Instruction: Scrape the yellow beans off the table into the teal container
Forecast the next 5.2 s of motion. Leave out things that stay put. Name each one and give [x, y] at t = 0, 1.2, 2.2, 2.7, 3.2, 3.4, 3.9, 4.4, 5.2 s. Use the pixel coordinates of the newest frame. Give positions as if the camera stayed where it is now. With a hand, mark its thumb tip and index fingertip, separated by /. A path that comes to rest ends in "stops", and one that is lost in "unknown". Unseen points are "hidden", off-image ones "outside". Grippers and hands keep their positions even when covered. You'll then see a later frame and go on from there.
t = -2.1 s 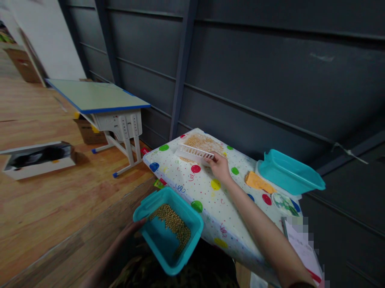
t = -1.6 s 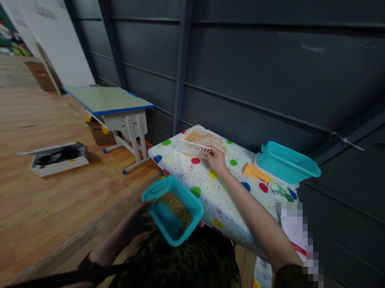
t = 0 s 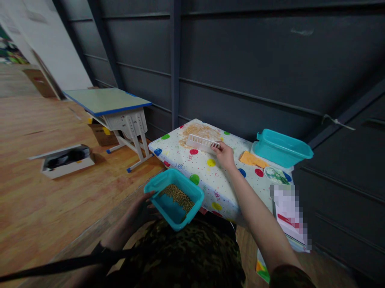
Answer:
white slotted plastic scraper: [203, 144] [195, 145] [194, 146] [192, 147] [198, 141] [219, 153] [213, 174] [206, 161] [205, 160]
left hand: [158, 193]/[158, 197] [156, 193]/[158, 196] [156, 193]/[159, 197] [157, 193]/[158, 197] [157, 193]/[159, 197] [158, 191]/[160, 195] [159, 189]/[161, 189] [160, 188]/[162, 191] [156, 186]/[159, 188]
right hand: [212, 147]/[212, 148] [208, 149]/[207, 149] [204, 151]/[203, 150] [202, 152]/[202, 152] [209, 146]/[211, 149] [227, 157]/[230, 161] [224, 179]/[224, 181] [215, 165]/[215, 167] [213, 168]/[213, 168]

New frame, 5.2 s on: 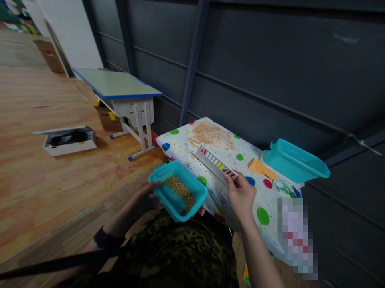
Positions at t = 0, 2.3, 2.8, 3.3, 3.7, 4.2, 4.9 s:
white slotted plastic scraper: [215, 164] [210, 173] [207, 176] [211, 173] [210, 174] [211, 169] [201, 160]
right hand: [225, 173]/[223, 173] [221, 184]/[216, 183] [219, 184]/[215, 184] [222, 180]/[220, 180] [220, 181]/[218, 181] [222, 177]/[221, 178] [212, 166]/[211, 166]

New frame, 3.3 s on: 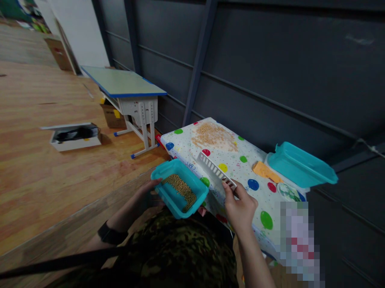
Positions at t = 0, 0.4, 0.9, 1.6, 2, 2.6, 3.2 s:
white slotted plastic scraper: [215, 174] [214, 175] [215, 170] [205, 161] [217, 141] [204, 141] [201, 143]
right hand: [226, 182]/[223, 181] [224, 183]/[222, 183] [226, 179]/[225, 179] [216, 167]/[214, 167] [225, 147]/[224, 151] [213, 145]/[210, 144] [208, 147]/[209, 145]

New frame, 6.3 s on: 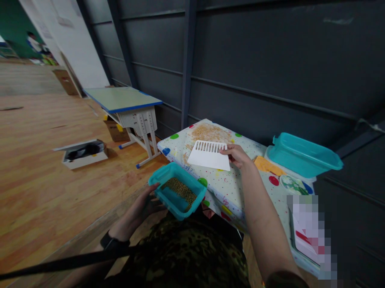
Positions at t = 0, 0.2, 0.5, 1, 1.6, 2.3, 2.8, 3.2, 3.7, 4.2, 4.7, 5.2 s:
teal container with yellow beans: [178, 190] [178, 191] [179, 191] [184, 196] [184, 196] [180, 194] [177, 190] [175, 188] stops
white slotted plastic scraper: [209, 155] [208, 156] [210, 155] [222, 162] [227, 181] [217, 176] [207, 168] [206, 171] [211, 165] stops
right hand: [216, 153]/[220, 151] [214, 153]/[219, 151] [217, 154]/[221, 152] [231, 161]/[233, 155] [233, 180]/[240, 175] [227, 177]/[233, 171] [214, 168]/[220, 162] [213, 169]/[220, 163] [217, 165]/[224, 160] stops

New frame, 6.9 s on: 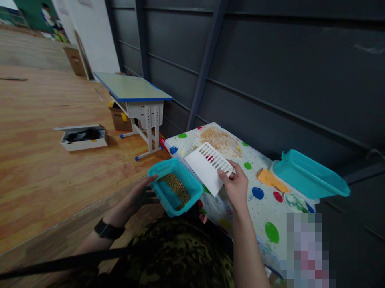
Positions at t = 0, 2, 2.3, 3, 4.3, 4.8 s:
white slotted plastic scraper: [209, 167] [226, 166] [220, 164] [210, 148] [207, 146] [202, 150]
right hand: [219, 168]/[223, 161] [234, 169]/[239, 163] [227, 167]/[231, 160] [219, 152]/[220, 142] [216, 153]/[216, 143] [214, 155]/[214, 146]

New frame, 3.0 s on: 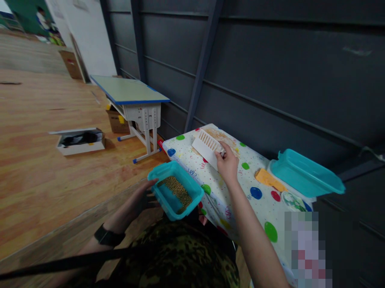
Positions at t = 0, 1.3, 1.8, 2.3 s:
white slotted plastic scraper: [208, 149] [205, 147] [200, 151] [210, 158]
right hand: [217, 153]/[218, 143] [214, 154]/[214, 144] [212, 156]/[211, 147] [219, 160]/[222, 153]

